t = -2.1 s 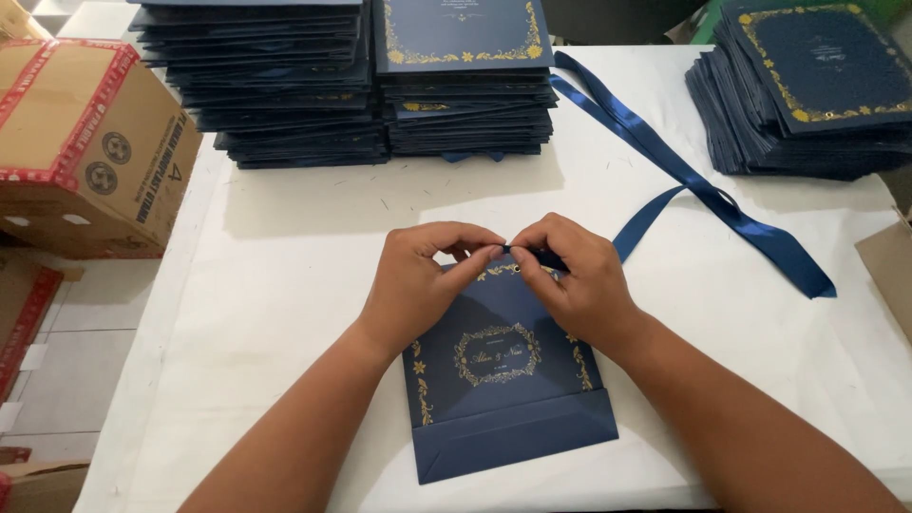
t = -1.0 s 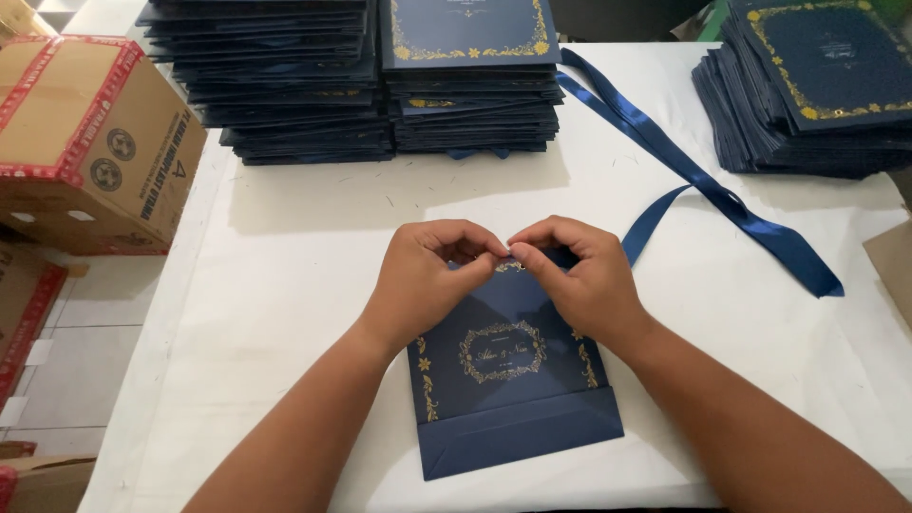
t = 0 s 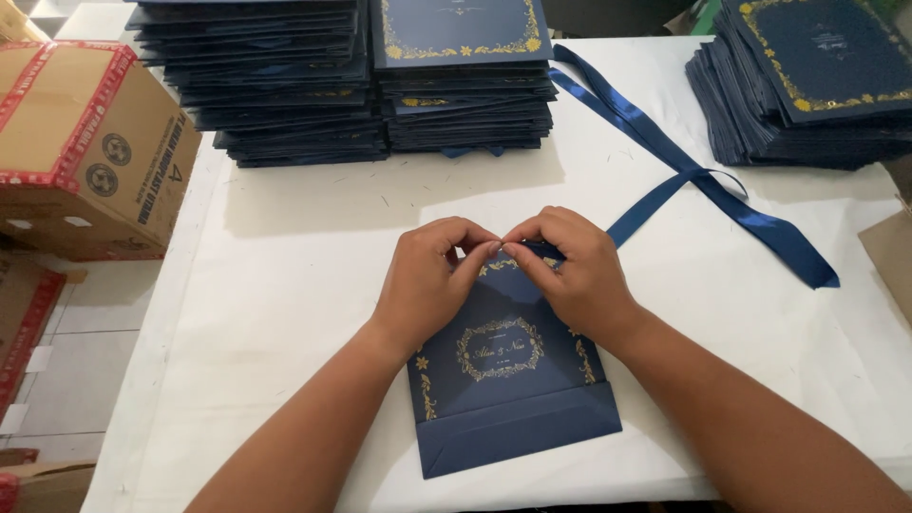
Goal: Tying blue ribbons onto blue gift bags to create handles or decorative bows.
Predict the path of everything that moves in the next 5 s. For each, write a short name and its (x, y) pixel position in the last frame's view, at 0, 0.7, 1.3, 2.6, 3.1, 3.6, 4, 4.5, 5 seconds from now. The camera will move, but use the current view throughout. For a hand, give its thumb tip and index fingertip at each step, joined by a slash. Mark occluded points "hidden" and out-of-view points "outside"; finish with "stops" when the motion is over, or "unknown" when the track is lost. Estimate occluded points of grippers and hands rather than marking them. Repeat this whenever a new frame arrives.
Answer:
navy gift bag with gold floral print: (506, 361) (488, 382) (492, 397) (482, 401) (486, 402) (494, 395) (592, 393) stops
blue satin ribbon: (624, 228) (622, 267) (612, 268) (582, 267) (489, 267) (453, 247) (493, 240) (511, 289) (521, 263)
left hand: (496, 244)/(499, 245) (471, 283)/(476, 290) (470, 285)/(487, 287) (406, 226)/(412, 208) (503, 297)/(491, 273) (413, 166)/(429, 170) (367, 154)/(374, 155) (527, 260)/(519, 252) (504, 238)/(495, 200)
right hand: (506, 239)/(506, 241) (502, 282)/(512, 285) (499, 285)/(510, 290) (487, 308)/(491, 292) (498, 257)/(487, 242) (478, 314)/(479, 259) (545, 320)/(545, 247) (511, 263)/(492, 216) (505, 259)/(512, 247)

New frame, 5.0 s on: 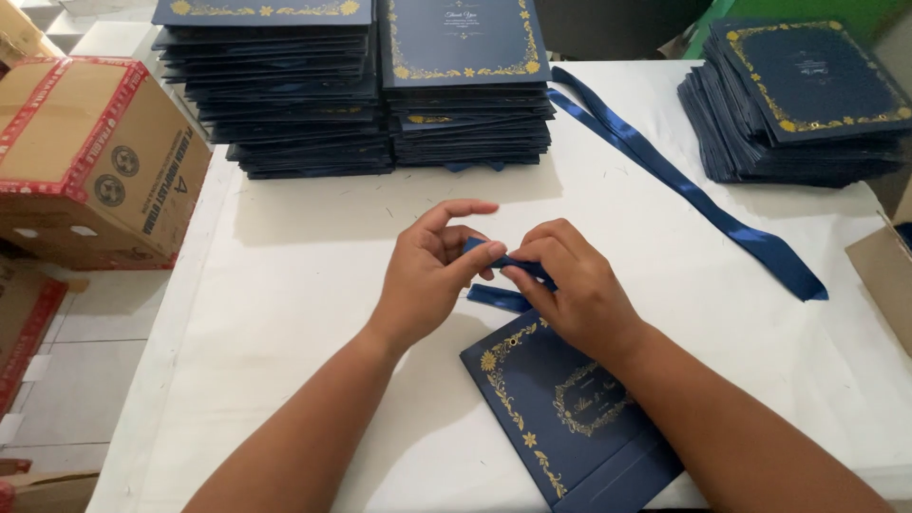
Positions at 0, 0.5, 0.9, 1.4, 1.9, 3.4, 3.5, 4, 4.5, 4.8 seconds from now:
blue satin ribbon: (522, 271) (531, 286) (515, 295) (514, 292) (512, 294) (507, 293) (509, 293) (508, 294) (510, 294) (516, 293)
left hand: (506, 247)/(497, 211) (502, 259)/(506, 247) (499, 252)/(505, 241) (498, 263)/(504, 252) (498, 259)/(505, 247) (498, 268)/(504, 264) stops
right hand: (507, 267)/(513, 256) (514, 257)/(515, 259) (516, 256)/(513, 260) (522, 257)/(517, 258) (516, 259)/(512, 258) (513, 261)/(506, 262) (517, 258)/(513, 249) (511, 259)/(508, 258) stops

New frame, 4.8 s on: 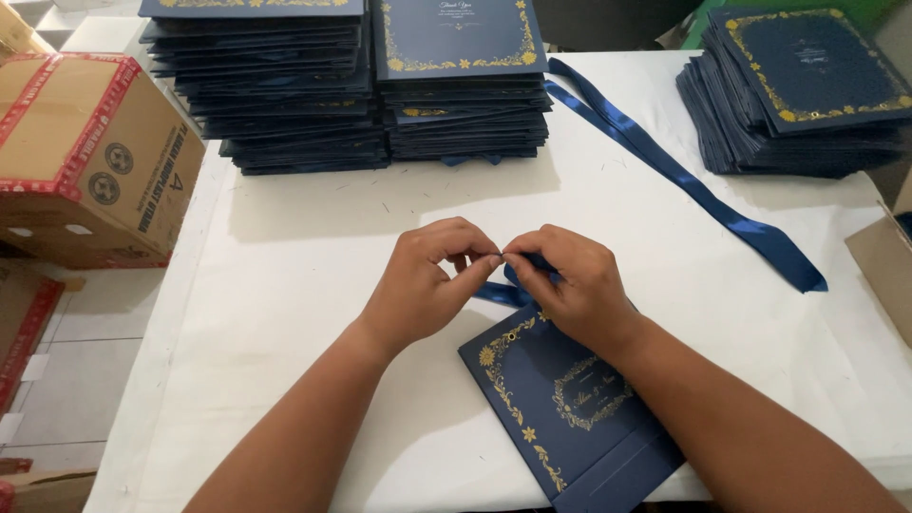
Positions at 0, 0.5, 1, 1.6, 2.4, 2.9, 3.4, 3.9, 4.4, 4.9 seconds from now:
navy gift bag with gold floral print: (584, 390) (584, 390) (584, 395) (585, 395) (586, 393) (583, 392) (578, 382) (557, 370) (528, 395) (535, 413)
blue satin ribbon: (513, 288) (519, 290) (539, 276) (543, 272) (545, 267) (544, 262) (557, 253) (508, 265) (499, 308) (489, 330)
left hand: (495, 257)/(503, 256) (505, 275)/(510, 284) (508, 322)/(504, 328) (519, 325)/(513, 333) (510, 338)/(522, 328) (502, 331)/(516, 321) (488, 309)/(498, 293) (464, 282)/(486, 247) (405, 219)/(405, 202) (445, 295)/(419, 307)
right hand: (503, 251)/(499, 246) (518, 267)/(507, 263) (536, 348)/(539, 335) (527, 338)/(547, 346) (531, 342)/(547, 353) (525, 339)/(535, 344) (598, 268)/(578, 264) (514, 311)/(523, 278) (522, 315)/(506, 251) (498, 300)/(517, 299)

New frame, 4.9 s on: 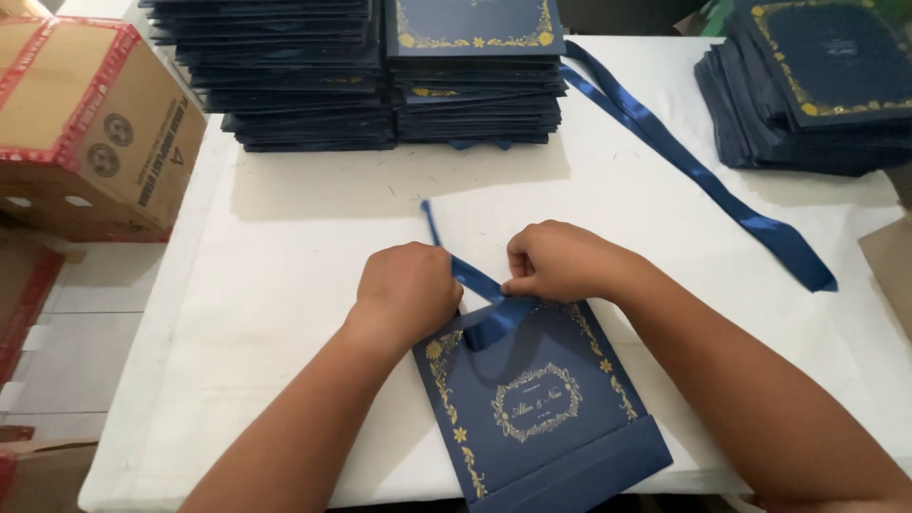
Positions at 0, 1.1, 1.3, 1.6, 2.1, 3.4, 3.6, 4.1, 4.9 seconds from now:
navy gift bag with gold floral print: (540, 405) (521, 392) stops
blue satin ribbon: (496, 319) (499, 310) (497, 298) (500, 296) (499, 293) (487, 242) (488, 239) (489, 233) (488, 230)
left hand: (452, 283)/(425, 294) (449, 262)/(433, 262) (443, 256)/(436, 247) (461, 233)/(435, 239) (462, 203)/(454, 198) (483, 180)/(478, 180) (485, 173)/(482, 172) (479, 167)/(478, 165) (476, 165)/(479, 155)
right hand: (505, 289)/(525, 289) (518, 259)/(531, 261) (517, 236)/(526, 240) (522, 195)/(528, 221) (492, 200)/(503, 199) (476, 200)/(487, 185) (473, 188)/(469, 178) (471, 184)/(476, 191) (471, 190)/(473, 189)

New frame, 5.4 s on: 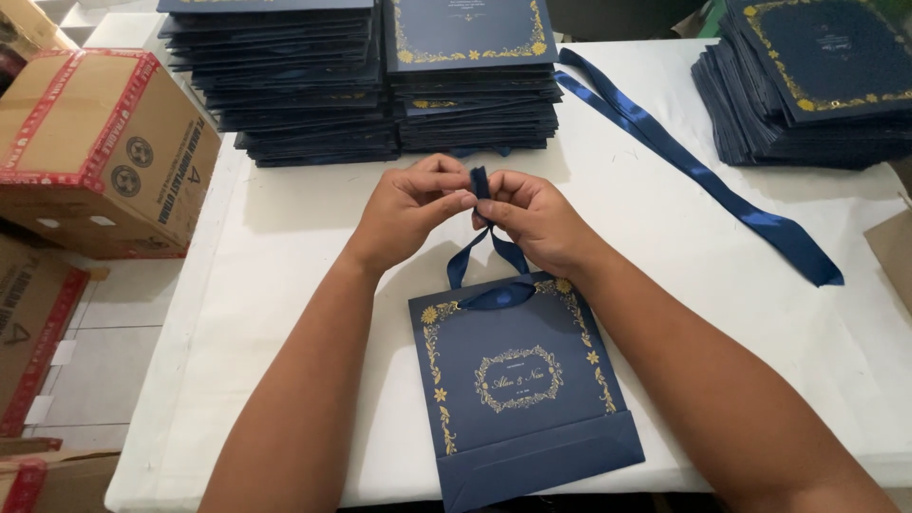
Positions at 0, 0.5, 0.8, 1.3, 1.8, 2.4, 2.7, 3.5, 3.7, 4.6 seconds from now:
navy gift bag with gold floral print: (523, 385) (523, 385) (519, 382) (504, 347) (509, 296) (498, 323) (501, 323) (497, 325) (499, 321) (500, 315)
blue satin ribbon: (490, 237) (487, 232) (474, 237) (467, 214) (481, 183) (456, 219) (463, 213) (468, 212) (469, 205) (472, 200)
left hand: (477, 200)/(482, 177) (475, 177)/(479, 172) (461, 158)/(472, 159) (423, 141)/(433, 135) (457, 152)/(458, 154) (447, 218)/(452, 227) (449, 217)/(443, 162) (470, 214)/(464, 143) (470, 204)/(478, 174) (466, 199)/(479, 175)
right hand: (476, 203)/(474, 199) (470, 197)/(476, 189) (469, 207)/(487, 183) (465, 222)/(471, 209) (496, 183)/(493, 183) (463, 209)/(466, 220) (463, 211)/(469, 219) (476, 209)/(479, 220) (484, 204)/(483, 214) (479, 192)/(481, 207)

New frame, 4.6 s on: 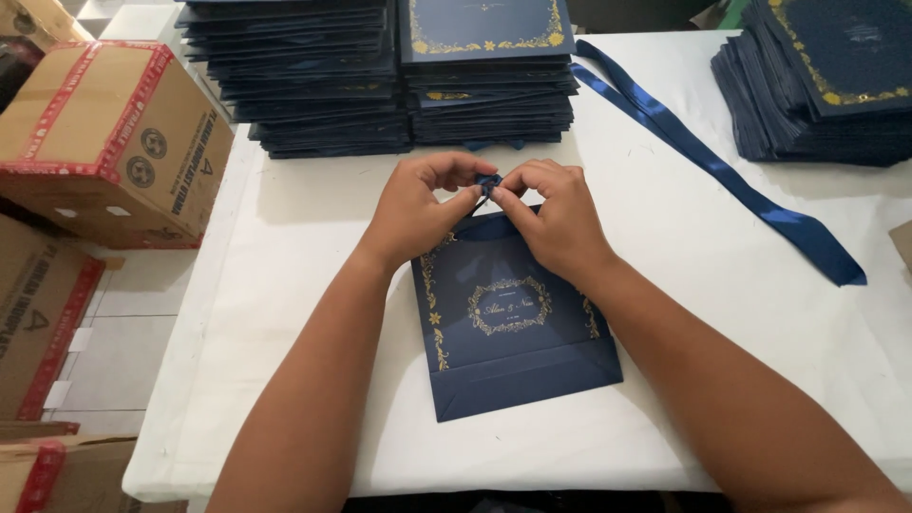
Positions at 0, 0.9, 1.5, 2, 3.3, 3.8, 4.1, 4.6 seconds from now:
navy gift bag with gold floral print: (513, 311) (521, 312) (518, 317) (522, 323) (524, 336) stops
blue satin ribbon: (486, 194) (500, 195) (496, 192) (497, 191) (494, 207) (510, 200) stops
left hand: (480, 193)/(494, 169) (498, 178)/(501, 173) (490, 173)/(494, 172) (490, 167)/(492, 169) (487, 172)/(494, 143) (515, 196)/(521, 198) (514, 197)/(519, 201) (521, 196)/(521, 172)
right hand: (494, 186)/(496, 201) (508, 181)/(513, 170) (498, 190)/(497, 179) (505, 188)/(501, 184) (489, 173)/(481, 189) (509, 164)/(493, 159) (509, 164)/(494, 159) (513, 156)/(503, 165)

